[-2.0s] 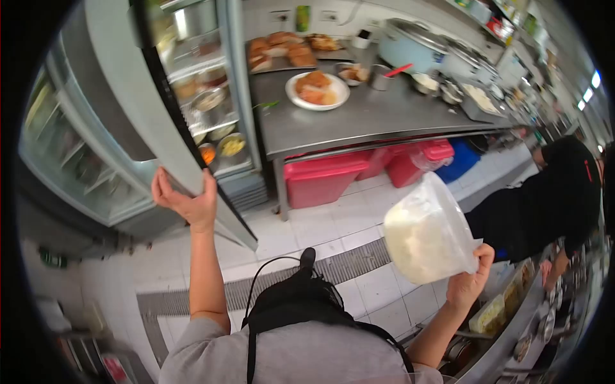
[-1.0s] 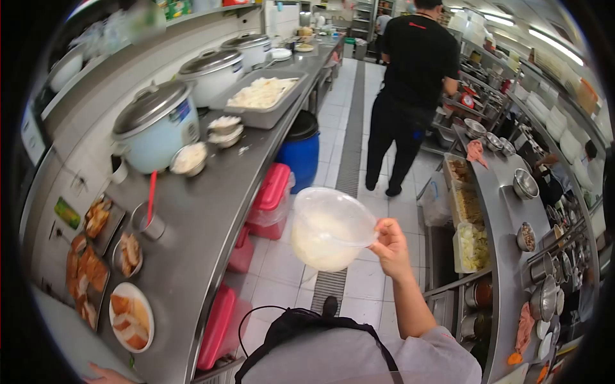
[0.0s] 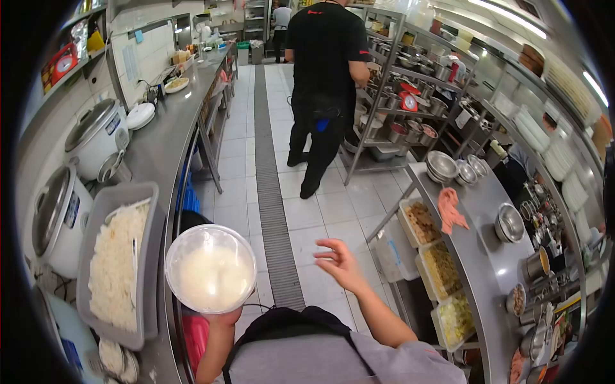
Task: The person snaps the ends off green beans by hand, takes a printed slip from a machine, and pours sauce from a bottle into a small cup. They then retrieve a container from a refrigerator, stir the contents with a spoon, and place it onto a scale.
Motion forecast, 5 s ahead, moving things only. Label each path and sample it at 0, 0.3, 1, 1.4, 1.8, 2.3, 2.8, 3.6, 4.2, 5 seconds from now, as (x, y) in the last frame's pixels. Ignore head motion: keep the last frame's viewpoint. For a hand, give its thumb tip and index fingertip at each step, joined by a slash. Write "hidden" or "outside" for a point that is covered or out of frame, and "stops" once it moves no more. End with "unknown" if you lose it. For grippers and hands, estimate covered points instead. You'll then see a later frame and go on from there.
clear plastic tub of white sauce: (211, 274) (200, 175) (196, 95) (227, 67) (240, 56) (258, 45) (250, 42) (227, 45) stops
clear round plastic lid: (210, 268) (197, 185) (199, 104) (234, 70) (244, 61) (262, 44) (254, 42) (226, 48) (222, 51) (220, 53)
left hand: (189, 280)/(212, 258) (182, 186)/(198, 167) (181, 99)/(191, 95) (216, 67)/(225, 67) (231, 53)/(238, 55) (253, 43)/(259, 45) (245, 41)/(248, 43) (226, 43)/(222, 47) stops
right hand: (317, 262)/(322, 240) (305, 164)/(305, 164) (223, 96)/(222, 100) (224, 42)/(223, 45) (232, 43)/(236, 43) (254, 35)/(257, 36) (246, 34)/(250, 36) (219, 36)/(219, 38) (215, 42)/(216, 46) (218, 45)/(218, 46)

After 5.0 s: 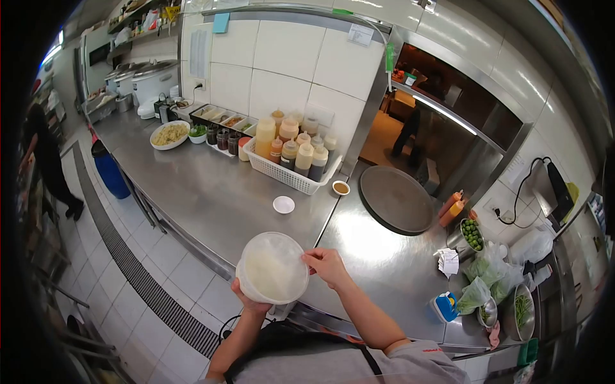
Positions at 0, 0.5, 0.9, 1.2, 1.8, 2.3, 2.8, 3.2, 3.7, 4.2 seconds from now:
clear plastic tub of white sauce: (271, 271) (234, 269) (238, 271) (229, 267) (222, 234) (229, 225) (233, 213) (243, 209) (231, 224) (230, 224)
clear round plastic lid: (275, 267) (320, 237) (302, 244) stops
white plastic spoon: hidden (243, 274) (245, 280) (229, 268) (238, 232) (243, 206) (242, 231) (268, 197) (283, 190) (282, 196)
left hand: (234, 274)/(259, 253) (202, 277)/(220, 257) (199, 272)/(224, 254) (194, 260)/(220, 248) (191, 220)/(219, 217) (198, 210)/(226, 206) (202, 203)/(227, 197) (213, 202)/(238, 194) (203, 218)/(222, 211) (200, 218)/(221, 209)
right hand: (303, 254)/(301, 253) (335, 243)/(334, 236) (268, 280)/(254, 275) (245, 268)/(238, 267) (257, 235)/(255, 232) (265, 210)/(262, 204) (265, 231)/(262, 235) (293, 195)/(290, 198) (296, 185)/(297, 184) (295, 193)/(295, 192)

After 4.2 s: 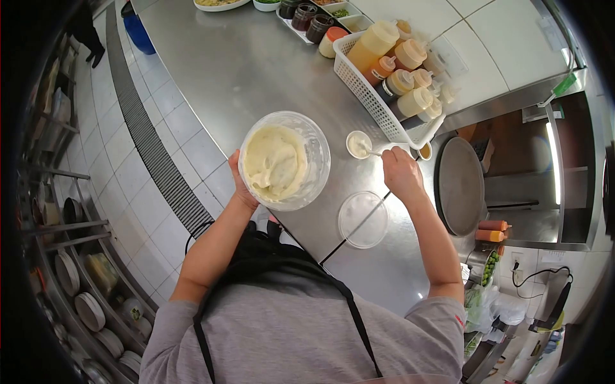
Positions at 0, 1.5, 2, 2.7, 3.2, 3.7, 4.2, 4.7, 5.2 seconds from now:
clear plastic tub of white sauce: (283, 161) (325, 157) (315, 157) (270, 166) (267, 168) (317, 165) (268, 168) (191, 176) (121, 158)
clear round plastic lid: (362, 220) (362, 220) (362, 220) (362, 220) (362, 220) (362, 220) (362, 220) (180, 174) (113, 156)
white plastic spoon: (371, 153) (328, 196) (396, 152) (372, 145) (390, 142) (325, 157) (273, 166) hidden hidden
left hand: (238, 143)/(274, 133) (282, 124)/(324, 124) (273, 135)/(315, 131) (221, 150)/(258, 135) (217, 154)/(258, 139) (269, 146)/(313, 138) (225, 159)/(262, 146) (149, 179)/(182, 151) (94, 169)/(113, 139)
right hand: (391, 159)/(391, 158) (350, 207)/(343, 206) (426, 178)/(419, 178) (388, 142)/(389, 145) (414, 138)/(413, 139) (389, 156)/(392, 145) (389, 216)/(397, 207) (210, 208)/(193, 200) (105, 196)/(76, 167)

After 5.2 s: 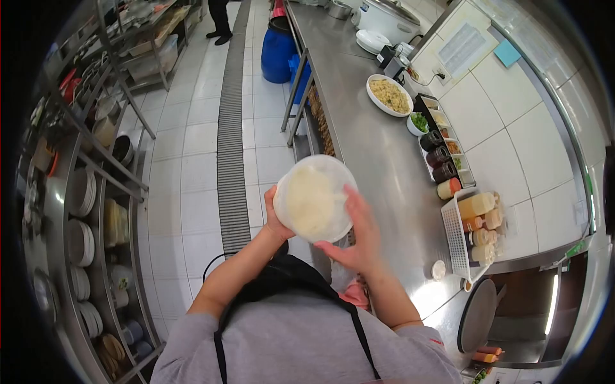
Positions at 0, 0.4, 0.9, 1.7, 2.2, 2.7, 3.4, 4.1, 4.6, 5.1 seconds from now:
clear plastic tub of white sauce: (312, 200) (331, 94) (347, 45) (337, 24) (341, 25) (352, 24) (380, 22) (348, 25) (359, 32) (380, 42)
clear round plastic lid: (319, 198) (332, 111) (346, 54) (337, 30) (338, 32) (351, 27) (383, 15) (348, 25) (359, 31) (382, 40)
small black device with white label: (387, 55) (387, 55) (387, 55) (387, 55) (387, 55) (387, 55) (384, 52) (381, 49) (391, 62) (399, 59)
left hand: (271, 183)/(306, 175) (301, 99)/(324, 104) (323, 43)/(341, 50) (326, 31)/(325, 32) (325, 31)/(326, 32) (337, 30)/(340, 33) (350, 23)/(350, 27) (336, 30)/(334, 31) (350, 38)/(348, 39) (374, 46)/(372, 48)
right hand: (322, 236)/(342, 203) (325, 131)/(340, 82) (357, 66)/(357, 69) (409, 44)/(410, 45) (399, 61)/(399, 58) (361, 36)/(360, 29) (385, 27)/(386, 24) (383, 44)/(385, 40) (395, 59)/(396, 58) (394, 36)/(398, 31)

